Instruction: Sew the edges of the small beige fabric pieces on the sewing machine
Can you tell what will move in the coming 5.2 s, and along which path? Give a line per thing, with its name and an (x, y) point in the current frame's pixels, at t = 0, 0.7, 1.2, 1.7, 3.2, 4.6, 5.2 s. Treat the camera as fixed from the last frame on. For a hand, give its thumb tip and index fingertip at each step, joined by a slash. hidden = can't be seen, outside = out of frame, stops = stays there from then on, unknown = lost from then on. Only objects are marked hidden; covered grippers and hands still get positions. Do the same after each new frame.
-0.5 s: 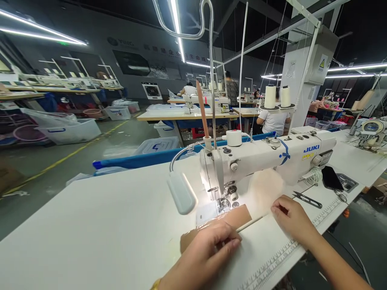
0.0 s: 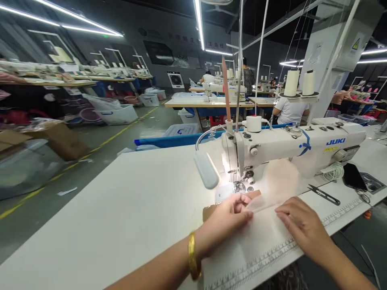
sheer beige fabric piece: (265, 208) (232, 223) (227, 255) (231, 250) (230, 220) (229, 222) (221, 226)
left hand: (257, 214)/(250, 207) (223, 223)/(221, 225) (208, 263)/(211, 271) (220, 227)/(220, 240) (229, 205)/(224, 214) (228, 205)/(222, 216) (226, 208)/(217, 212)
right hand: (279, 217)/(273, 221) (241, 218)/(232, 209) (267, 255)/(247, 266) (256, 238)/(238, 230) (234, 209)/(239, 213) (238, 204)/(243, 212) (238, 219)/(246, 227)

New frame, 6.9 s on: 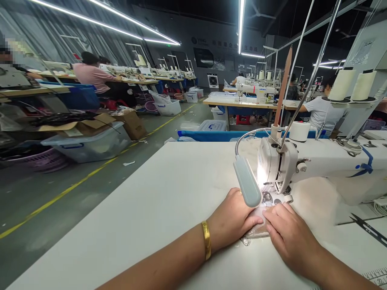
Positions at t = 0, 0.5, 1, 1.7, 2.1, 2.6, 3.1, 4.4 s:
sheer beige fabric piece: (259, 216) (260, 216) (261, 214) (263, 210) (264, 206) (255, 199) hidden hidden
sheer beige fabric piece: hidden hidden hidden hidden hidden hidden (322, 236) (279, 255)
left hand: (263, 219)/(260, 210) (259, 216)/(261, 218) unknown
right hand: (272, 223)/(265, 228) (271, 221)/(261, 218) (273, 221)/(261, 219) (276, 213)/(268, 209) (279, 209)/(274, 209) (298, 238)/(289, 232) (324, 288)/(310, 272) (309, 243)/(298, 244)

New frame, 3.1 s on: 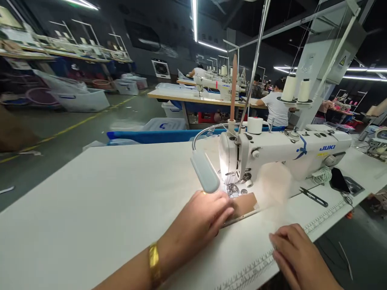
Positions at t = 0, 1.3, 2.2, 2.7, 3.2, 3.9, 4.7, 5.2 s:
sheer beige fabric piece: (277, 211) (241, 236) (235, 231) (236, 233) (230, 237) (218, 270) outside (225, 239)
left hand: (228, 207)/(231, 213) (217, 214)/(220, 221) (221, 227)/(222, 237) (220, 232)/(225, 237) (210, 242)/(212, 240) (229, 273)/(217, 276) outside (228, 232)/(220, 231)
right hand: (278, 249)/(268, 241) (267, 219)/(259, 223) (247, 239)/(241, 223) (241, 232)/(236, 218) (246, 235)/(239, 215) (236, 280)/(227, 248) (233, 279)/outside (223, 229)/(230, 225)

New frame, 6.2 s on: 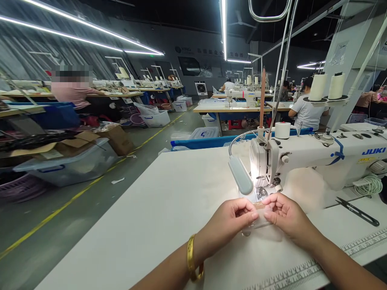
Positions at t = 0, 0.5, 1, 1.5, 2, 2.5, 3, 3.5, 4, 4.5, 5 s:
sheer beige fabric piece: (261, 225) (262, 226) (261, 225) (260, 225) (247, 229) (250, 220) (256, 214) (249, 216) (249, 215) (256, 214) (255, 211)
left hand: (262, 214)/(253, 223) (259, 212)/(251, 224) (260, 214)/(254, 220) (258, 211)/(250, 220) (255, 210)/(245, 214) (260, 206)/(252, 205) (254, 204)/(251, 212) (243, 181)/(238, 189) (252, 172)/(249, 180) (256, 208)/(256, 206) (255, 205)/(254, 204)
right hand: (263, 213)/(262, 206) (265, 209)/(264, 204) (266, 208)/(265, 204) (265, 211)/(263, 206) (263, 225)/(264, 232) (270, 210)/(259, 213) (276, 216)/(263, 220) (275, 216)/(262, 221) (277, 217)/(267, 223) (276, 217)/(265, 224) (276, 217)/(262, 219)

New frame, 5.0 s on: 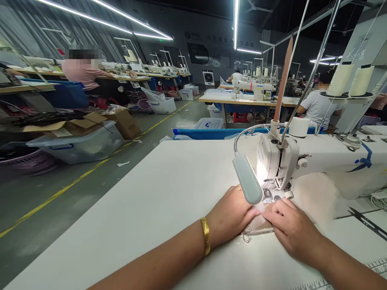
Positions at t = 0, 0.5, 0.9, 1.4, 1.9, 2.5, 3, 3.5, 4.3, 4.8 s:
sheer beige fabric piece: (258, 215) (259, 214) (259, 214) (261, 211) (262, 209) (262, 208) (262, 208) (262, 203) (249, 195) (247, 196)
left hand: (258, 209)/(258, 206) (259, 208)/(259, 204) (260, 208)/(259, 205) (258, 212)/(260, 218) (259, 209)/(259, 217) (261, 209)/(260, 215) (259, 207)/(260, 214) (257, 199)/(261, 203) (242, 190)/(241, 194) (239, 188)/(239, 198)
right hand: (281, 224)/(265, 224) (281, 223)/(265, 223) (280, 223)/(264, 222) (278, 218)/(263, 220) (277, 215)/(270, 223) (277, 218)/(263, 219) (276, 215)/(262, 213) (279, 203)/(270, 195) (302, 219)/(292, 214) (323, 217)/(320, 220)

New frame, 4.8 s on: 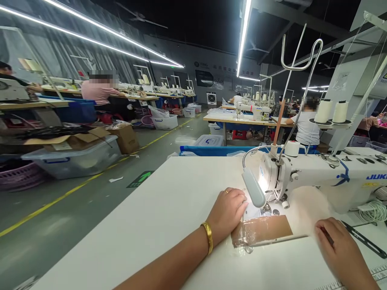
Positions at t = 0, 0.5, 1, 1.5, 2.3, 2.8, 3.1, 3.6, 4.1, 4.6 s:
sheer beige fabric piece: hidden (311, 205) (307, 211) (299, 218) (263, 233) (260, 245) (257, 269) (254, 264) (261, 276) (265, 244)
left hand: (242, 200)/(242, 210) (266, 220)/(267, 231) (289, 229)/(288, 232) (292, 222)/(287, 223) (249, 245)/(253, 245) (229, 242)/(240, 255) (239, 255)/(238, 259) (242, 234)/(243, 246) (268, 247)/(259, 255) (268, 230)/(259, 236)
right hand: (318, 227)/(316, 231) (320, 226)/(318, 235) (313, 226)/(309, 225) (312, 233)/(307, 234) (280, 246)/(265, 228) (290, 257)/(282, 263) (279, 289)/(267, 286) (275, 260)/(261, 238) (263, 258)/(260, 251) (264, 236)/(266, 235)

